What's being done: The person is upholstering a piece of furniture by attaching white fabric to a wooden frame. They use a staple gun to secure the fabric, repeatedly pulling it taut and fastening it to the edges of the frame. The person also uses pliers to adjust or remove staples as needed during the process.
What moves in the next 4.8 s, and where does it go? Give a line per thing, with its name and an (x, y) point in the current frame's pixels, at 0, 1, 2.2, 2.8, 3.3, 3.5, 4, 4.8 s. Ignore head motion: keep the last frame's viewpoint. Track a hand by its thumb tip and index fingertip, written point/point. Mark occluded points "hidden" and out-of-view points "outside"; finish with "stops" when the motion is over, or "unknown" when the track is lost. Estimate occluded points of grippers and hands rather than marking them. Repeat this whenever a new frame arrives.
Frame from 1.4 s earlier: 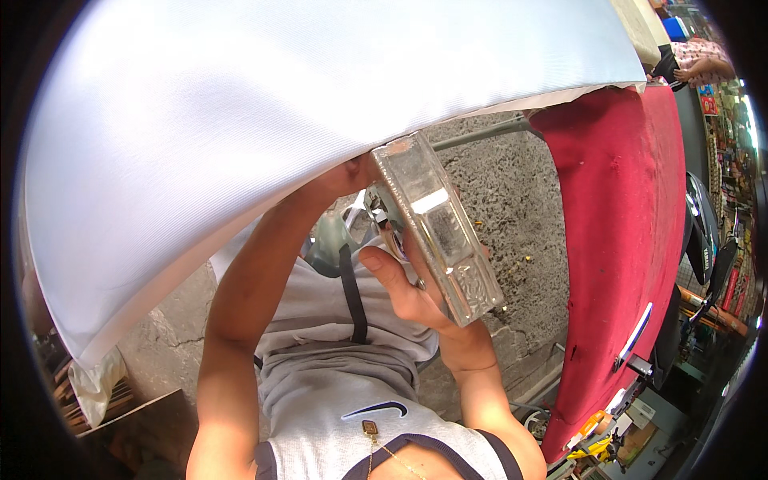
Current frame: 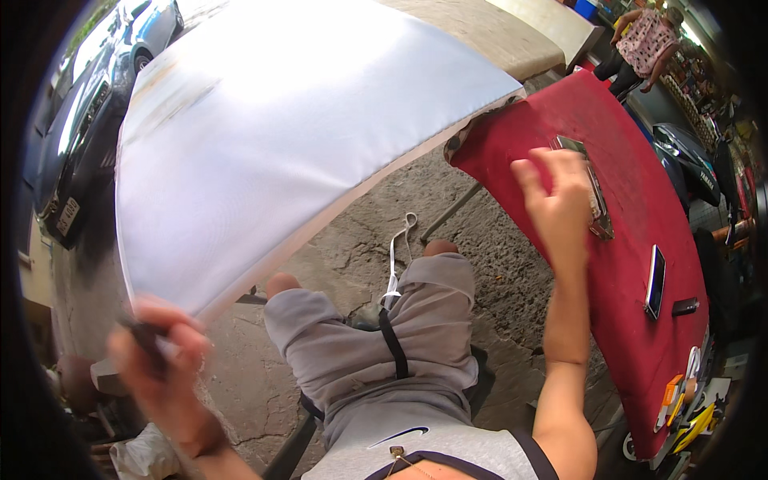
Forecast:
white fabric-covered panel: (294, 126) (307, 122) (315, 84) (324, 77) (318, 169) (352, 175) stops
dark metal pliers: (150, 342) (170, 241) (161, 151) (134, 144) (220, 371) (368, 366) (525, 299) (533, 281)
left hand: (188, 323)/(181, 330) (183, 244)/(200, 229) (160, 118)/(161, 132) (139, 116)/(135, 124) (222, 359)/(233, 369) (387, 368)/(382, 364) (549, 306)/(527, 258) (531, 263)/(535, 189)
right hand: (518, 167)/(542, 150) (492, 69)/(474, 70) (463, 146)/(436, 129) (474, 170)/(440, 138) (509, 217)/(483, 202) (443, 368)/(423, 349) (532, 316)/(509, 317) (545, 296)/(531, 326)

